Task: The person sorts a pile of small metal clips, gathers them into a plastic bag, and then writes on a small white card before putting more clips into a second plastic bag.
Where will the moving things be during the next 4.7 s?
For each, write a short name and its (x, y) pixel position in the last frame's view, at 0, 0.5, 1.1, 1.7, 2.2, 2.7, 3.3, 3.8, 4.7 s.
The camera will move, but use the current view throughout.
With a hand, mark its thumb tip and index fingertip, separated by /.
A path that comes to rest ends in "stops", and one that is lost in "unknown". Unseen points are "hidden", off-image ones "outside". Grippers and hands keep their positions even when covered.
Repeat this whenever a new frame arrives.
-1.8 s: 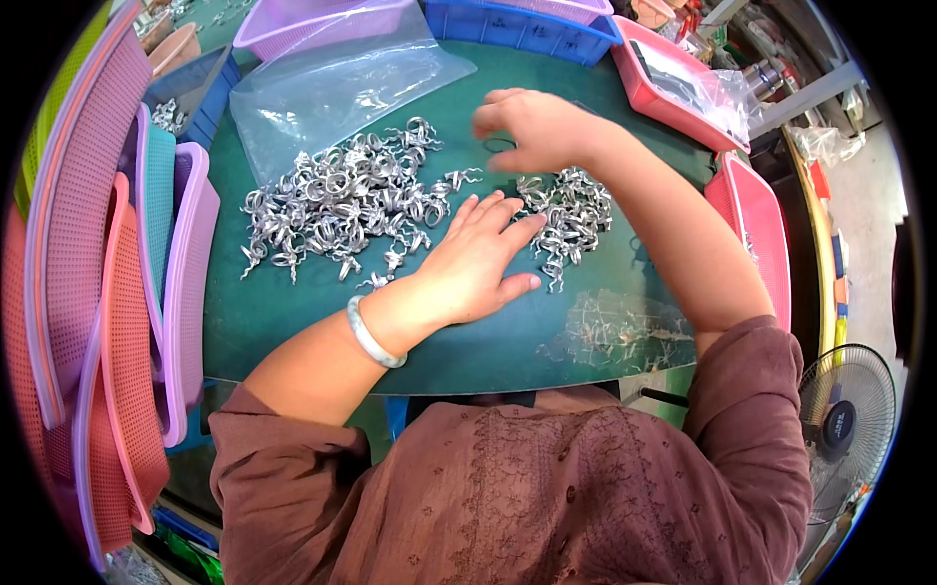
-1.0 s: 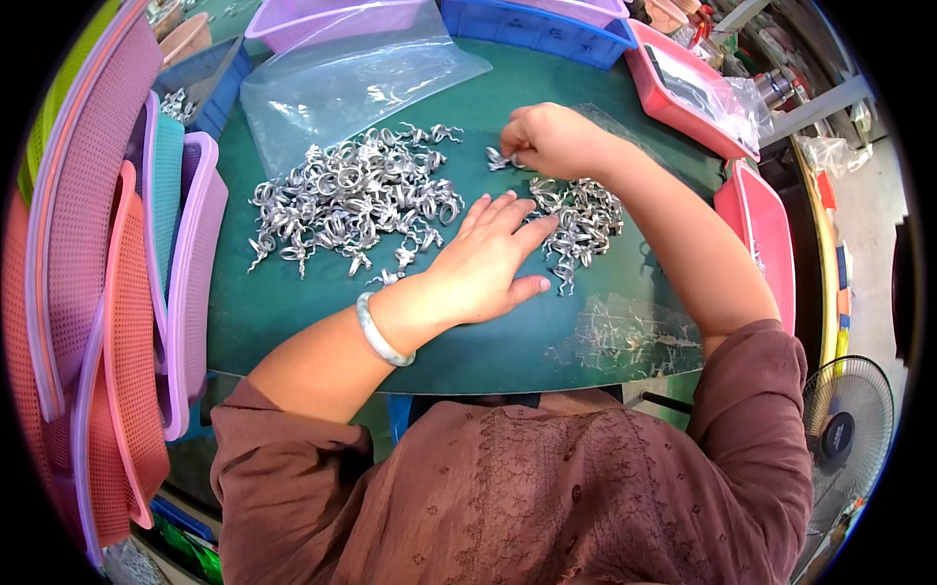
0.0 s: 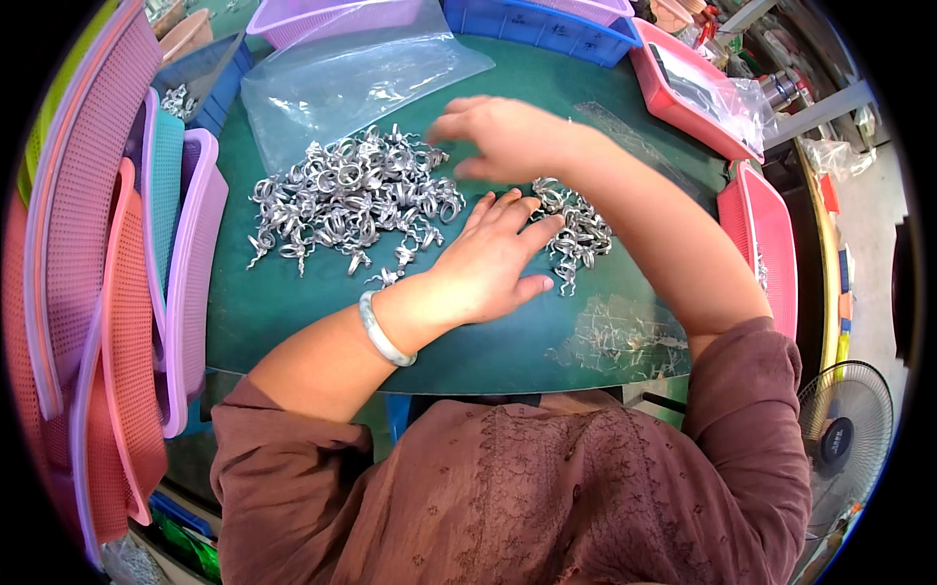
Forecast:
silver metal clip: (435, 155) (466, 140) (515, 144) hidden hidden hidden hidden hidden hidden
silver metal clip: (449, 202) (449, 202) (449, 202) (470, 169) (484, 165) hidden hidden hidden hidden
small bunch of silver clips: hidden hidden hidden (432, 196) (432, 196) (427, 189) (475, 178) (480, 173) hidden
right hand: (468, 166)/(440, 142) (463, 160)/(452, 140) (524, 140)/(510, 132) (485, 165)/(472, 151) (497, 166)/(483, 157) (434, 207)/(426, 175) (497, 180)/(477, 158) (497, 160)/(466, 151) (456, 198)/(430, 178)

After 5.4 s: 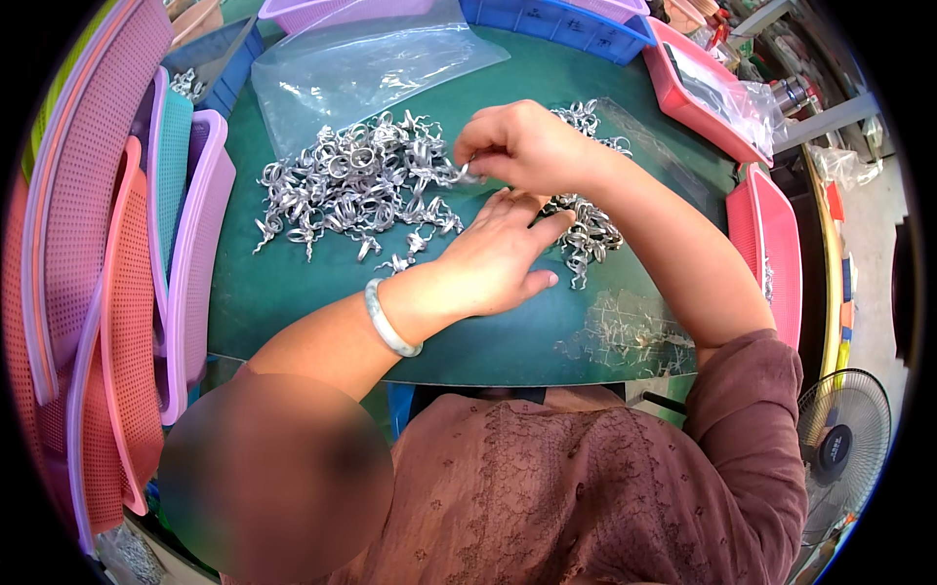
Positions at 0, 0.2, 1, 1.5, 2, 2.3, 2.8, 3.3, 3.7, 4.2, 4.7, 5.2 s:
silver metal clip: (466, 173) (477, 152) hidden hidden hidden hidden hidden hidden hidden hidden hidden hidden
small bunch of silver clips: hidden hidden (459, 176) (459, 176) (459, 176) (463, 176) (464, 176) (482, 171) (509, 151) hidden hidden hidden
right hand: (477, 170)/(461, 159) (483, 153)/(472, 141) (501, 150)/(483, 136) (475, 166)/(444, 145) (481, 165)/(453, 154) (477, 171)/(460, 161) (476, 163)/(471, 158) (498, 162)/(496, 155) (538, 144)/(524, 136) (461, 175)/(441, 160) (476, 150)/(462, 134) (459, 134)/(455, 127)

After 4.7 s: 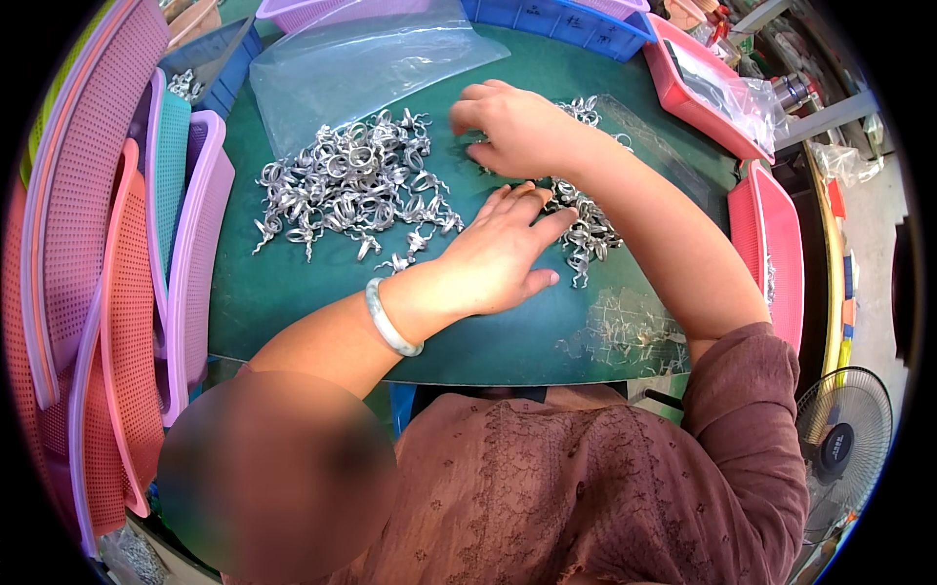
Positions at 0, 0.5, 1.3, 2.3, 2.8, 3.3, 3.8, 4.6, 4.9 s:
silver metal clip: hidden hidden (413, 128) (462, 122) hidden hidden hidden hidden hidden
small bunch of silver clips: hidden hidden hidden (435, 189) (435, 189) (436, 197) (463, 174) (482, 179) hidden
right hand: (476, 148)/(462, 132) (458, 132)/(454, 125) (432, 133)/(420, 110) (481, 125)/(466, 111) (451, 154)/(430, 135) (446, 197)/(429, 180) (459, 178)/(447, 166) (498, 184)/(498, 175) (441, 237)/(422, 197)

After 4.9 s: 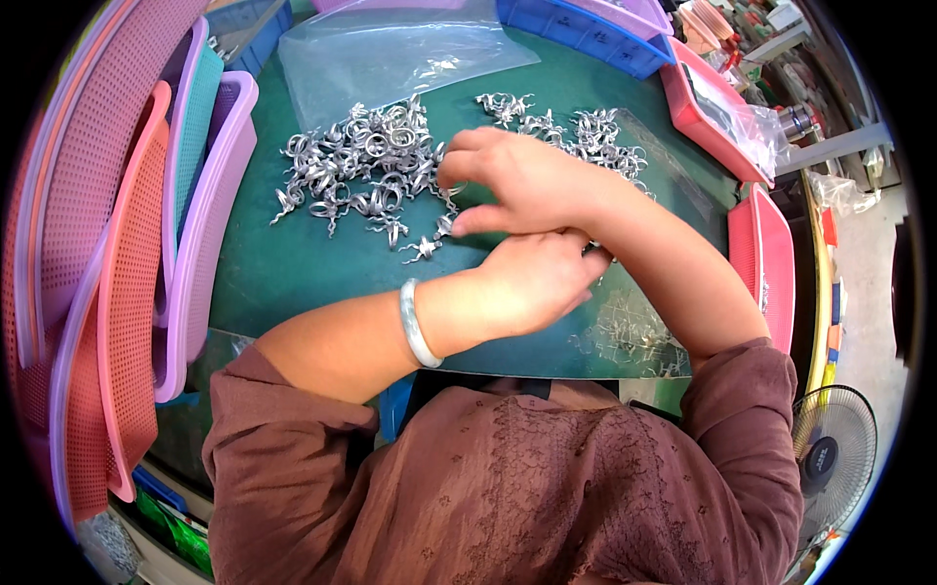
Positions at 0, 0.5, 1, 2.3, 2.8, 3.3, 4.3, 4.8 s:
silver metal clip: (445, 225) (472, 218) (514, 186) hidden hidden hidden hidden hidden
silver metal clip: (423, 249) (423, 249) (423, 249) (399, 264) (503, 214) hidden hidden hidden
silver metal clip: hidden hidden hidden hidden (393, 196) (398, 202) (504, 212) hidden
silver metal clip: (394, 228) (394, 228) (394, 228) (394, 228) (394, 228) (394, 228) (394, 228) (435, 238)
left hand: (576, 297)/(600, 253) (579, 307)/(599, 269) (573, 300)/(603, 261) (574, 302)/(592, 279) (572, 312)/(597, 277) (571, 314)/(601, 275) (571, 310)/(594, 273) (576, 320)/(593, 292)
right hand: (466, 226)/(452, 184) (485, 216)/(478, 201) (536, 188)/(532, 181) (415, 271)/(419, 223) (512, 215)/(503, 197) (415, 218)/(401, 186) (519, 216)/(498, 201) (460, 258)/(457, 243)

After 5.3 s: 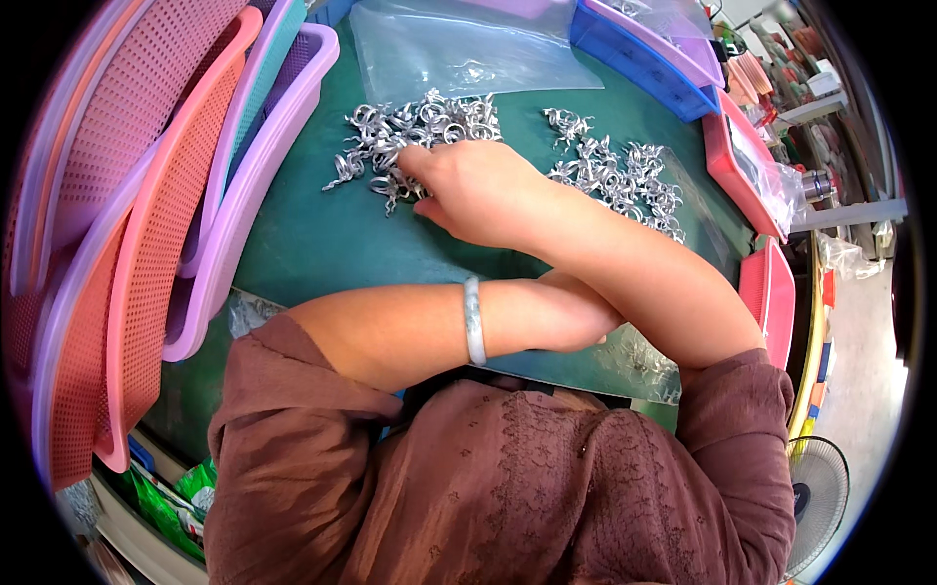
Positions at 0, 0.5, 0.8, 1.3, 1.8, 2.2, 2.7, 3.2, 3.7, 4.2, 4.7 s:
silver metal clip: (411, 189) (411, 205) (512, 233) hidden hidden hidden hidden hidden hidden hidden hidden
small bunch of silver clips: hidden hidden (479, 127) (479, 127) (492, 114) (527, 123) hidden hidden hidden hidden hidden
silver metal clip: hidden hidden hidden hidden (474, 180) (476, 202) (478, 230) hidden hidden hidden hidden
silver metal clip: hidden hidden hidden hidden hidden hidden hidden hidden (502, 143) (502, 143) (506, 163)
left hand: (630, 312)/(618, 316) (616, 323)/(608, 321) (612, 332)/(638, 306) (586, 275)/(599, 252) (598, 278)/(617, 220) (555, 257)/(577, 226) (472, 140)/(492, 118) (474, 164)/(463, 161) (455, 158)/(475, 139) (460, 157)/(481, 136) (462, 154)/(465, 148)
right hand: (432, 205)/(425, 179) (423, 215)/(429, 191) (525, 239)/(517, 220) (498, 151)/(480, 102) (503, 126)/(490, 90) (532, 148)/(512, 114) (501, 246)/(484, 199) (518, 195)/(523, 169) (535, 163)/(526, 148) (536, 177)/(540, 162) (515, 173)/(508, 160)

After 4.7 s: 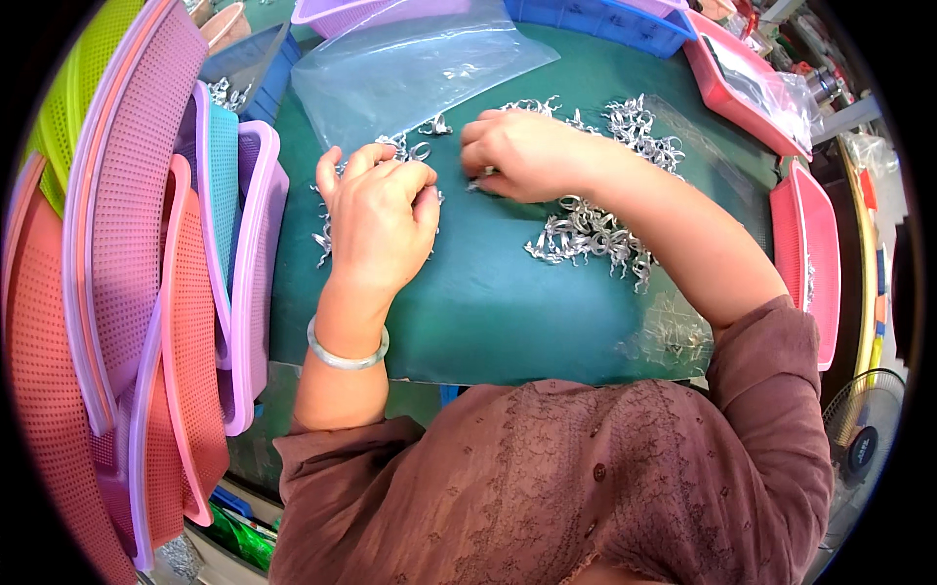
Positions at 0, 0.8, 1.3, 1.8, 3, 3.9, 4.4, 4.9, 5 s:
small bunch of silver clips: hidden (385, 151) (409, 161) (478, 143) hidden hidden hidden hidden hidden
handful of silver clips: (436, 197) (441, 250) (463, 245) (459, 239) (436, 252) stops
left hand: (427, 189)/(428, 183) (456, 241)/(452, 236) (462, 251)/(457, 249) (460, 241)/(442, 248) (403, 190)/(387, 209) (405, 187)/(389, 204) (399, 182)/(388, 196) (397, 179)/(390, 189) (398, 178)/(389, 188)
right hand: (494, 184)/(483, 172) (537, 157)/(540, 153) (442, 158)/(415, 146) (497, 143)/(472, 126) (477, 155)/(460, 140) (492, 225)/(487, 211) (482, 240)/(435, 227) (476, 239)/(457, 221) (488, 241)/(471, 225)

